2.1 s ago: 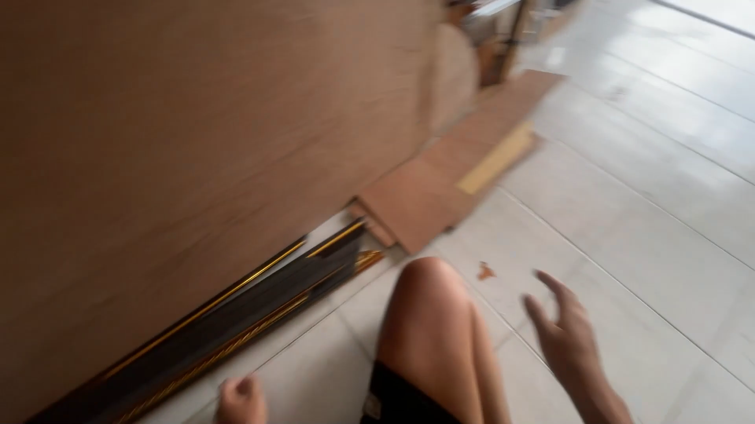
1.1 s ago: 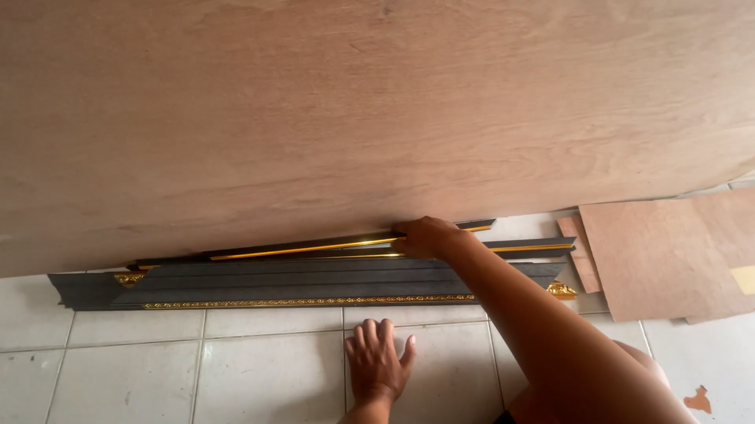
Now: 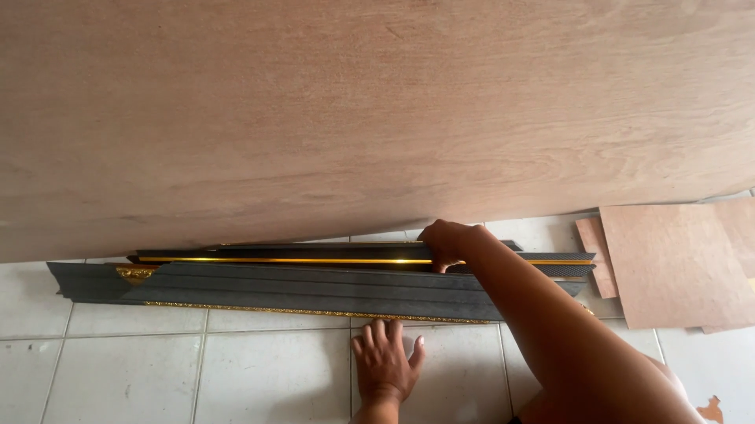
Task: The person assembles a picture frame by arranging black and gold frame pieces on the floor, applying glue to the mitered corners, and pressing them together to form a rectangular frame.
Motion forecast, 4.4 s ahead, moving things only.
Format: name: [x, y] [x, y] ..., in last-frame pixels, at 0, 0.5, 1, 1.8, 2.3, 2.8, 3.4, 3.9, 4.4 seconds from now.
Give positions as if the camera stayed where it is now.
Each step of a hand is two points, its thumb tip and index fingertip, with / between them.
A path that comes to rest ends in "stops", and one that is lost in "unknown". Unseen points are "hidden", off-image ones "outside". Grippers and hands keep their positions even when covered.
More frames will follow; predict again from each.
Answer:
long black and gold frame strip: [360, 258] [363, 250] [359, 254] [440, 253] outside hidden outside outside outside
left hand: [420, 338]/[397, 334] [421, 338]/[398, 332] [421, 338]/[398, 334] [423, 338]/[400, 329] [424, 329]/[399, 330] [630, 420]/[627, 406] outside outside [731, 331]/[725, 305]
right hand: [443, 271]/[433, 259] [432, 269]/[439, 257] [429, 271]/[428, 268] [478, 274]/[482, 260] outside outside outside outside outside

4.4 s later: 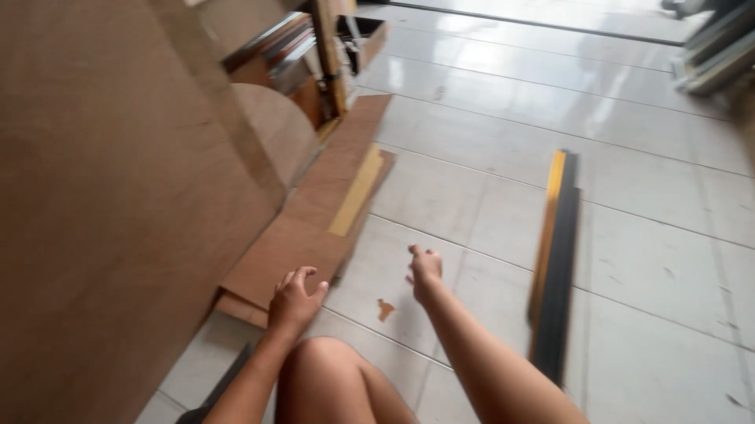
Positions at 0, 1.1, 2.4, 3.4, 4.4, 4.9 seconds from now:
long black and gold frame strip: [554, 277] [554, 277] [554, 277] [554, 277] [554, 277] [547, 317]
stack of plywood offcuts: [319, 218] [321, 201] [296, 181] [282, 179] stops
left hand: [324, 286]/[315, 273] [317, 270]/[302, 242] [236, 215]/[240, 197] [434, 269]/[441, 280] [534, 386]/[510, 362] [507, 374]/[503, 360]
right hand: [409, 247]/[427, 253] [319, 217]/[332, 226] [243, 165]/[274, 164] [434, 239]/[428, 241] [560, 362]/[572, 353] [545, 356]/[576, 345]

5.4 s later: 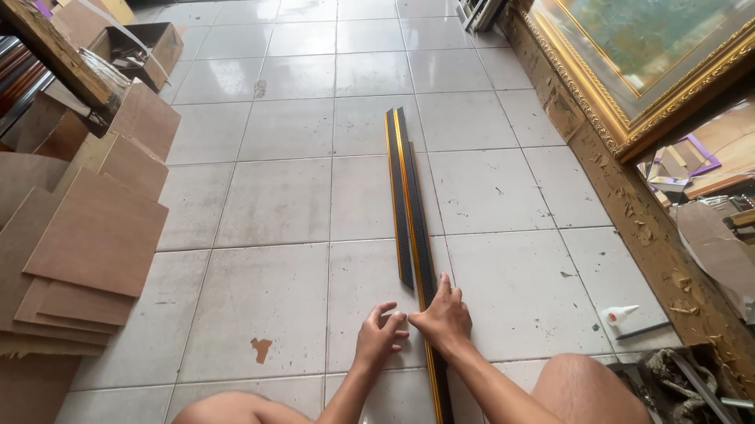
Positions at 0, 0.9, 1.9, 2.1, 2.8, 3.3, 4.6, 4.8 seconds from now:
long black and gold frame strip: [420, 259] [432, 246] [356, 362] [356, 359] [357, 353] [357, 353] [371, 361] [367, 342]
short black and gold frame strip: [398, 198] [398, 198] [398, 198] [398, 198] [389, 190] [375, 307] [372, 334] [372, 334]
left hand: [400, 313]/[398, 305] [374, 300]/[361, 264] [325, 371]/[336, 340] [333, 379]/[338, 338] [380, 329]/[374, 313] [350, 324]/[346, 287] [348, 375]/[346, 359] [350, 351]/[347, 348]
right hand: [411, 315]/[444, 277] [523, 296]/[509, 269] [474, 361]/[458, 336] [465, 366]/[455, 333] [398, 274]/[413, 255] [497, 316]/[482, 303] [428, 342]/[435, 338] [418, 366]/[424, 341]

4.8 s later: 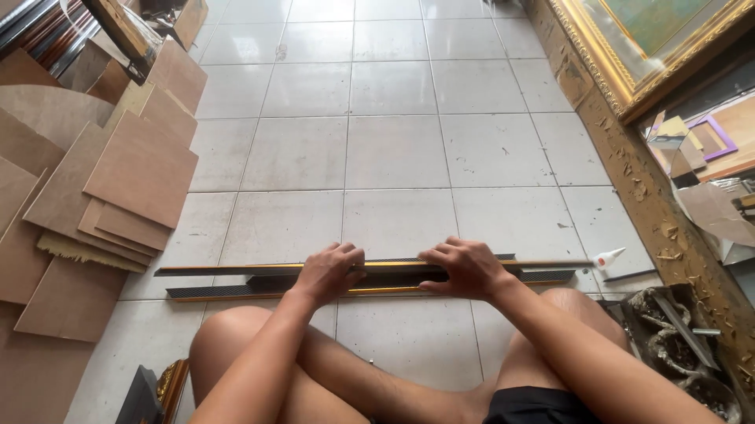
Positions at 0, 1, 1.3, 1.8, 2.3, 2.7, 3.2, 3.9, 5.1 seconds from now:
long black and gold frame strip: [377, 267] [390, 104] [334, 128] [298, 142] [297, 149] [297, 149] [297, 149] [297, 149] [298, 138]
short black and gold frame strip: [383, 261] [383, 261] [383, 261] [383, 261] [383, 261] [381, 267] [381, 275] [369, 224] [464, 161]
left hand: [362, 271]/[360, 269] [346, 207]/[349, 212] [364, 219]/[362, 207] [360, 203]/[352, 202] [361, 203]/[364, 211] [389, 273]/[388, 267] [372, 272]/[377, 263] [355, 225]/[359, 221] [395, 230]/[397, 211]
right hand: [422, 283]/[428, 264] [368, 209]/[367, 199] [374, 227]/[370, 213] [375, 224]/[378, 208] [388, 232]/[386, 212] [421, 263]/[418, 258] [432, 268]/[425, 261] [438, 248]/[438, 253] [421, 213]/[422, 198]

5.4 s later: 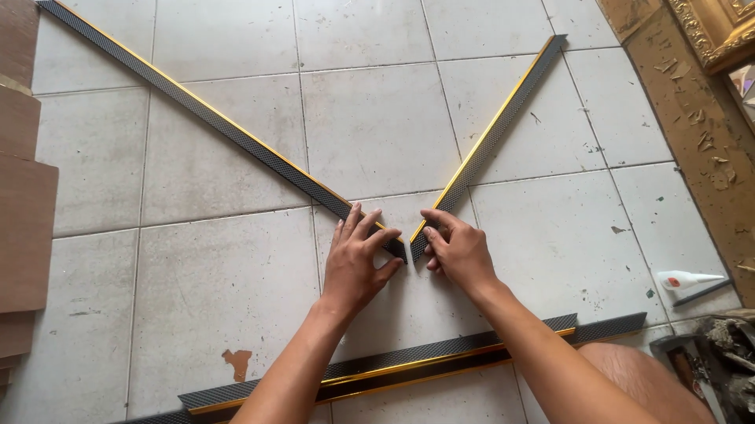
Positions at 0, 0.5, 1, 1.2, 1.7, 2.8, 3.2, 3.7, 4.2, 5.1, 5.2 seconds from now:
long black and gold frame strip: [221, 126] [223, 129] [227, 130] [233, 129] [256, 148] stops
small white glue bottle: [679, 280] [679, 280] [679, 280] [679, 280] [679, 280] [679, 280] [679, 280] [681, 281] [703, 284] [659, 331] [661, 334]
left hand: [399, 263]/[397, 233] [404, 263]/[397, 223] [406, 264]/[403, 225] [407, 265]/[406, 224] [425, 271]/[434, 229] [430, 272]/[441, 235] [439, 305]/[456, 279] [485, 355]/[500, 333] [599, 377]/[613, 353] [626, 333]/[629, 305] [627, 336]/[632, 308]
right hand: [426, 230]/[421, 216] [423, 232]/[419, 220] [425, 232]/[420, 219] [428, 234]/[423, 217] [732, 268]/[743, 252] [680, 263]/[671, 261] [566, 268]/[565, 256] [680, 297]/[689, 279] [690, 290]/[698, 277] [702, 327]/[686, 317] [705, 328]/[691, 320]

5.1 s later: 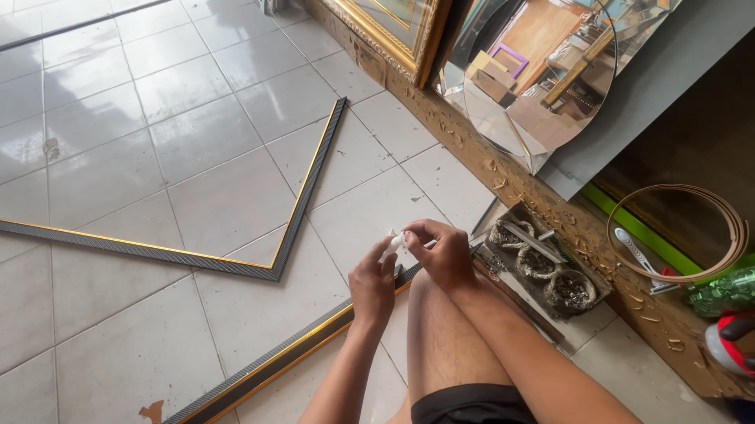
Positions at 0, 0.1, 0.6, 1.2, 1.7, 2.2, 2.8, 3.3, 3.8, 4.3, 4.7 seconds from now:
long black and gold frame strip: [106, 244] [106, 244] [106, 244] [106, 244] [106, 244] [106, 244] [106, 244] [109, 244] [115, 246] [122, 249] [122, 248]
small white glue bottle: [395, 245] [397, 246] [408, 242] [411, 242] [408, 242] [347, 279] [313, 229] stops
left hand: [390, 257]/[389, 240] [391, 258]/[391, 241] [406, 256]/[403, 239] [411, 252]/[406, 234] [413, 250]/[408, 231] [354, 289]/[350, 267] [255, 280]/[249, 253] [270, 290]/[266, 262] [269, 286]/[267, 268] stops
right hand: [405, 230]/[403, 230] [407, 230]/[406, 230] [421, 222]/[416, 227] [434, 222]/[426, 232] [413, 228]/[414, 221] [353, 282]/[356, 273] [312, 237]/[314, 227] [331, 238]/[339, 221] [277, 260]/[283, 282] stops

